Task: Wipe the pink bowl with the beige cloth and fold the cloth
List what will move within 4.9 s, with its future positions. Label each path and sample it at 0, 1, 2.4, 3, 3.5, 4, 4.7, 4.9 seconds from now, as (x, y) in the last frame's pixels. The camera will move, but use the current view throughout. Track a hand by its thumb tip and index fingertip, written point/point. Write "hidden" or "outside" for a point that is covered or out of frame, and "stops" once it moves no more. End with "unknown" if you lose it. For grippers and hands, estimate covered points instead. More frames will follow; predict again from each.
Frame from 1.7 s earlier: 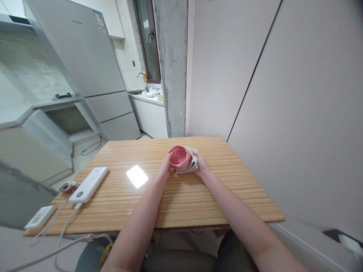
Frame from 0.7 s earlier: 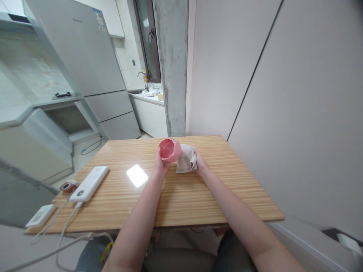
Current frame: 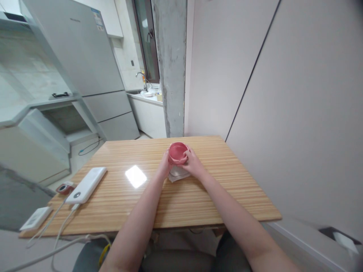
pink bowl: (178, 153) (213, 147) stops
beige cloth: (179, 172) (178, 164) stops
left hand: (170, 149)/(176, 148) (184, 178)/(186, 170) (157, 150)/(159, 149) (155, 157)/(155, 159) unknown
right hand: (178, 165)/(180, 155) (206, 148)/(211, 142) (198, 153)/(196, 147) (199, 158)/(200, 152) (198, 159)/(199, 154) (199, 159)/(200, 154) (185, 162)/(188, 154) (186, 161)/(190, 153)

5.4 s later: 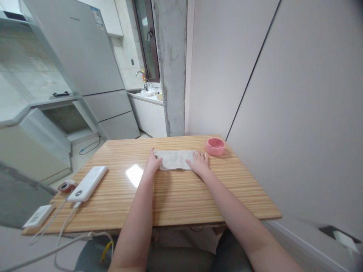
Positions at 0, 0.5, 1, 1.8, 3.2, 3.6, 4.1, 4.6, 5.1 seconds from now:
beige cloth: (178, 160) (177, 158) (179, 163) (180, 163) (233, 173) stops
left hand: (159, 158)/(154, 148) (184, 164)/(194, 154) (190, 165)/(198, 162) (179, 164)/(179, 156) (178, 160)/(180, 159) (179, 161)/(183, 159) (179, 161)/(183, 158) (179, 161)/(183, 159) (181, 163)/(182, 164)
right hand: (188, 160)/(194, 153) (186, 160)/(184, 155) (190, 160)/(188, 153) (179, 164)/(176, 155) (178, 156)/(173, 152) (178, 157)/(174, 158) (178, 157)/(174, 159) (178, 157)/(174, 158) (209, 148)/(215, 142)

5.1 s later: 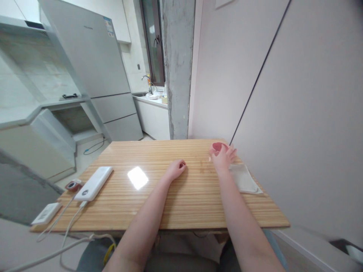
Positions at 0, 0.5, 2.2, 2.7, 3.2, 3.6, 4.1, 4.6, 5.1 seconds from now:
pink bowl: (219, 150) (194, 150) (131, 156) (131, 156) (131, 156) (131, 156) (130, 155) (159, 148) (182, 158)
beige cloth: (242, 178) (242, 178) (172, 176) (118, 183) stops
left hand: (185, 166)/(186, 167) (185, 163)/(185, 152) (161, 175)/(159, 159) (138, 170)/(136, 164) (187, 164)/(190, 159) (186, 165)/(189, 161) (145, 150)/(142, 148) (164, 155)/(163, 156) (185, 168)/(186, 163)
right hand: (214, 152)/(219, 146) (193, 158)/(195, 155) (186, 158)/(189, 159) (185, 158)/(187, 159) (184, 160)/(182, 156) (183, 162)/(182, 156) (184, 159)/(184, 155) (187, 155)/(188, 154) (186, 157)/(185, 154)

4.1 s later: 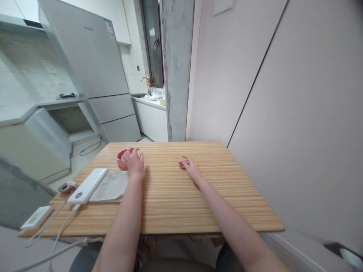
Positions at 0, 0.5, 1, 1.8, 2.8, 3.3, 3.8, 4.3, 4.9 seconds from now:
pink bowl: (127, 157) (157, 151) (179, 160) (178, 162) (180, 161) (180, 160) (180, 159) (180, 157) (178, 156)
beige cloth: (112, 186) (112, 186) (112, 186) (145, 189) (178, 160) (180, 164) (181, 161) (185, 163) (182, 165)
left hand: (142, 152)/(139, 150) (162, 157)/(161, 158) (182, 170)/(183, 166) (142, 185)/(138, 168) unknown
right hand: (181, 161)/(182, 157) (185, 157)/(185, 156) (183, 159)/(182, 156) (184, 158)/(184, 154) (179, 170)/(175, 161) (178, 171)/(178, 165) (180, 168)/(174, 158) (182, 164)/(178, 160) (181, 166)/(176, 161)

